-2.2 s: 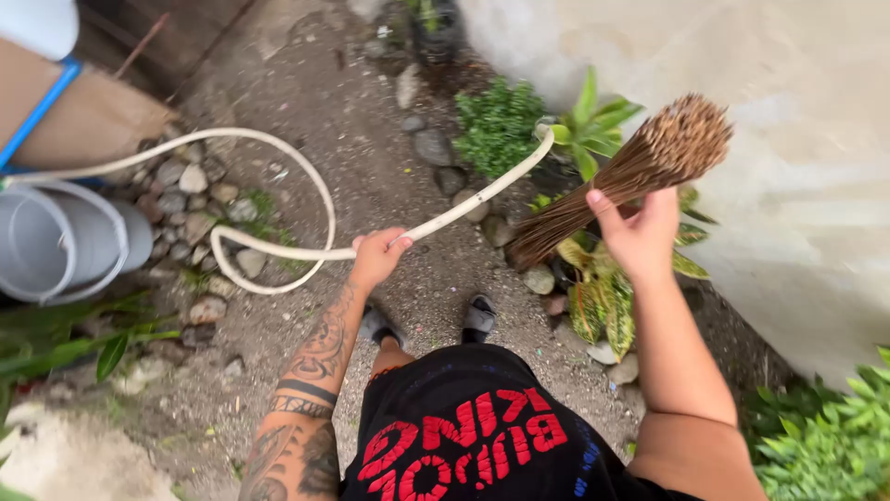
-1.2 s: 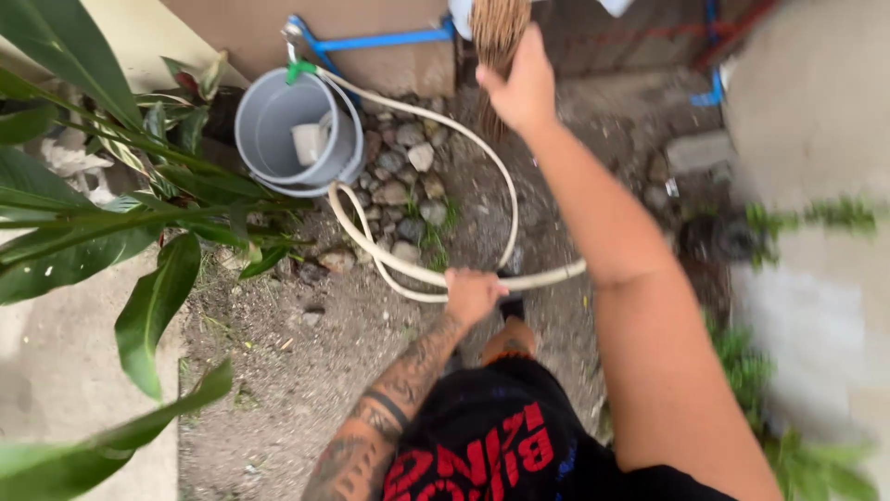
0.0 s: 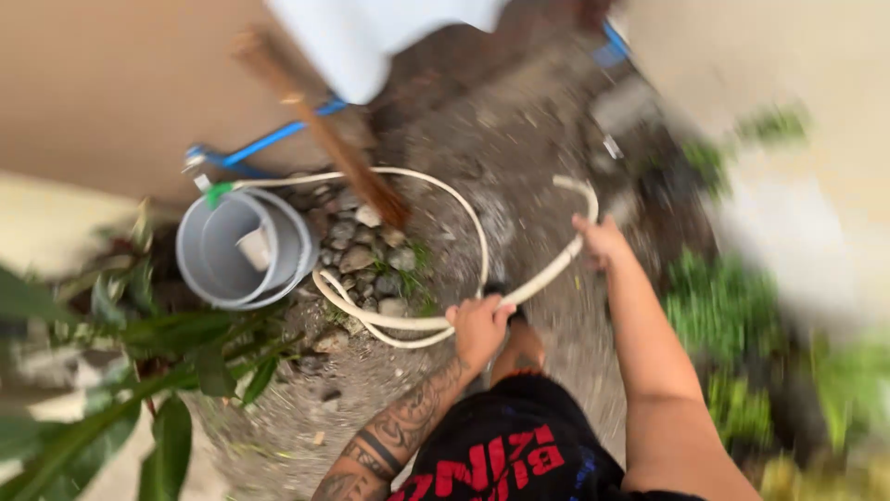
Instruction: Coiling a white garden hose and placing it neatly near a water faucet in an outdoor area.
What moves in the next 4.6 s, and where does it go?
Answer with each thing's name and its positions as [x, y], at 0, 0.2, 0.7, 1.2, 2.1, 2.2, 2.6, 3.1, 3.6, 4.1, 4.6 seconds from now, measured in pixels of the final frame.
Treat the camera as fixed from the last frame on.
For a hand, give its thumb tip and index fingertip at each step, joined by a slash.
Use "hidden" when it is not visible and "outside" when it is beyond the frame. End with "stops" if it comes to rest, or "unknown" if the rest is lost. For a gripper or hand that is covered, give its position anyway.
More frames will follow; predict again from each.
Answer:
white garden hose: [389, 321] [413, 336] [439, 339] [449, 416] [455, 413] [456, 412] [432, 414] [425, 413] [474, 417] [490, 428] [458, 407]
left hand: [512, 305]/[503, 305] [555, 358]/[545, 352] [575, 409]/[567, 391] [553, 445]/[548, 387] [489, 417]/[482, 401] [490, 417]/[484, 400] [484, 425]/[475, 409] [479, 421]/[470, 407] [580, 436]/[562, 398] [638, 428]/[621, 417] [621, 436]/[608, 424]
right hand: [574, 215]/[605, 215] [667, 271]/[651, 272] [757, 401]/[718, 393] [775, 364]/[739, 373] [793, 345]/[760, 356] [793, 348]/[761, 358] [773, 346]/[742, 355] [769, 345]/[738, 355] [780, 353]/[747, 362] [787, 356]/[753, 363] [783, 392]/[748, 399]

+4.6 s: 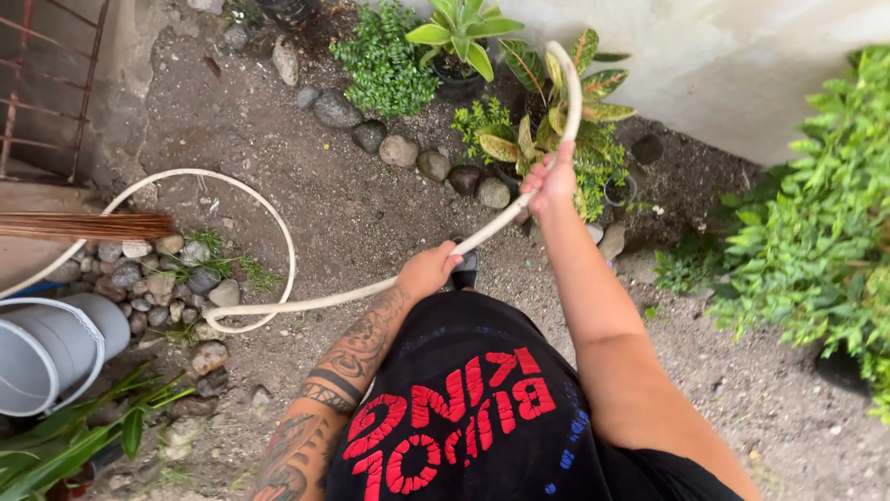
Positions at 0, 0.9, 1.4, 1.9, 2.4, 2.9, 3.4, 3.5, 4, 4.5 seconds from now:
white garden hose: [292, 306] [271, 275] [304, 285] [307, 286] [308, 287] [305, 287] stops
left hand: [460, 256]/[452, 253] [448, 272]/[440, 268] [468, 272]/[460, 268] [469, 271]/[460, 269] [469, 272]/[460, 269] [469, 274]/[460, 272] [469, 275]/[459, 272] stops
right hand: [574, 139]/[551, 163] [584, 188]/[556, 201] [587, 178]/[562, 194] [588, 177]/[562, 194] [587, 178]/[562, 195] [587, 181]/[562, 197] [590, 180]/[564, 196] [591, 181]/[565, 197] [587, 187]/[562, 203] [586, 192]/[560, 206]

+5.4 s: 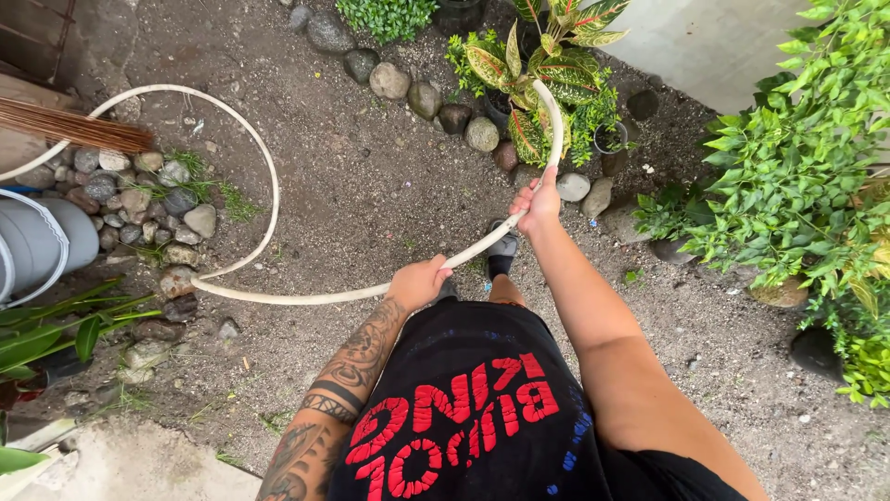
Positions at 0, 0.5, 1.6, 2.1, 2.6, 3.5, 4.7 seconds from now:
white garden hose: [285, 299] [284, 301] [291, 304] [291, 298] [335, 285] [351, 297] [341, 292]
left hand: [450, 270]/[440, 269] [450, 270]/[441, 269] [452, 272]/[442, 268] [450, 265]/[438, 263] [461, 250]/[447, 240] [460, 236]/[450, 234] [450, 244]/[442, 241]
right hand: [559, 165]/[536, 184] [558, 165]/[535, 183] [558, 162]/[535, 180] [558, 138]/[532, 158] outside outside outside

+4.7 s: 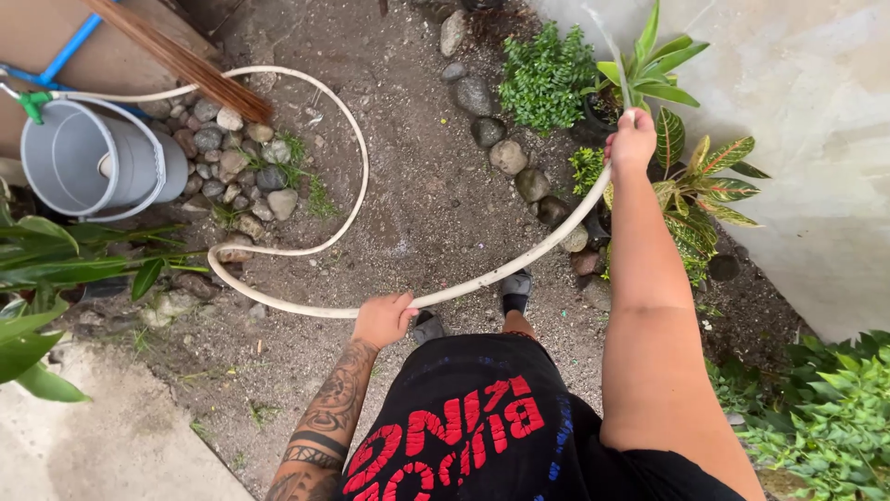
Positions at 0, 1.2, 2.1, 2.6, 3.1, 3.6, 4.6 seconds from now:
white garden hose: [292, 308] [286, 316] [269, 312] [263, 316] [267, 333] [268, 369] [271, 365]
left hand: [417, 309]/[411, 301] [408, 308]/[401, 303] [395, 313]/[391, 306] [388, 320]/[383, 312] [400, 345]/[397, 334] [407, 368]/[398, 362] [410, 379]/[403, 373]
right hand: [626, 113]/[623, 108] [625, 113]/[625, 106] [629, 125]/[629, 119] [641, 145]/[640, 139] [678, 238]/[682, 232] [677, 270]/[680, 259] [654, 255]/[672, 238]

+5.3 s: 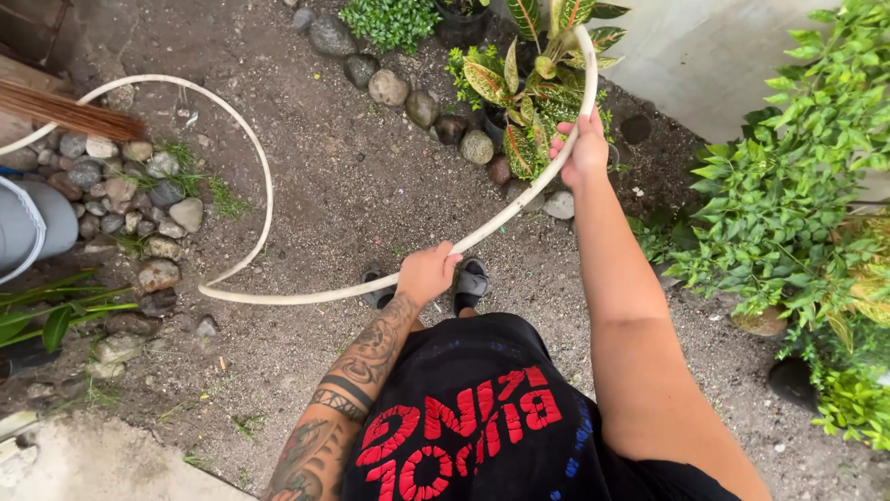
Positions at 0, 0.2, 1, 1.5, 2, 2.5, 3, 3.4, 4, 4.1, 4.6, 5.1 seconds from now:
left hand: [459, 255]/[447, 256] [461, 259]/[449, 259] [459, 261]/[449, 258] [458, 262]/[447, 259] [457, 263]/[447, 260] [456, 267]/[445, 262] [458, 282]/[447, 277] [454, 283]/[445, 278] [453, 282]/[444, 278] [452, 282]/[443, 278] [451, 284]/[441, 278] [423, 304]/[414, 295]
right hand: [586, 116]/[591, 100] [586, 118]/[594, 103] [586, 121]/[592, 105] [586, 122]/[593, 107] [586, 122]/[592, 105] [599, 137]/[605, 119] [606, 204]/[613, 191] [604, 209]/[613, 196] [604, 205]/[612, 192] [604, 204]/[614, 192] [599, 201]/[607, 189] [599, 142]/[585, 142]

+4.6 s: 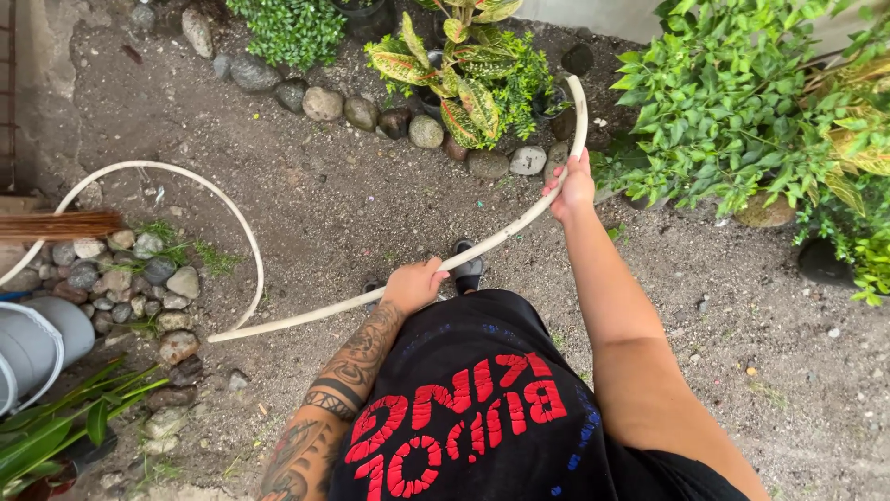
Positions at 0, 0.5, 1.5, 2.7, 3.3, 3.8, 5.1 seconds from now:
white garden hose: [299, 319] [290, 328] [293, 324] [332, 337] [389, 327] [376, 309] [375, 329]
left hand: [447, 272]/[437, 269] [422, 297]/[413, 290] [406, 305]/[395, 301] [478, 264]/[465, 262] [408, 341]/[370, 301] [424, 310]/[398, 276] [425, 311]/[416, 299]
right hand: [576, 156]/[583, 142] [555, 97]/[544, 100] [586, 102]/[582, 88] [512, 204]/[504, 212] [571, 170]/[567, 183] [648, 117]/[640, 132] [647, 169]/[641, 182]

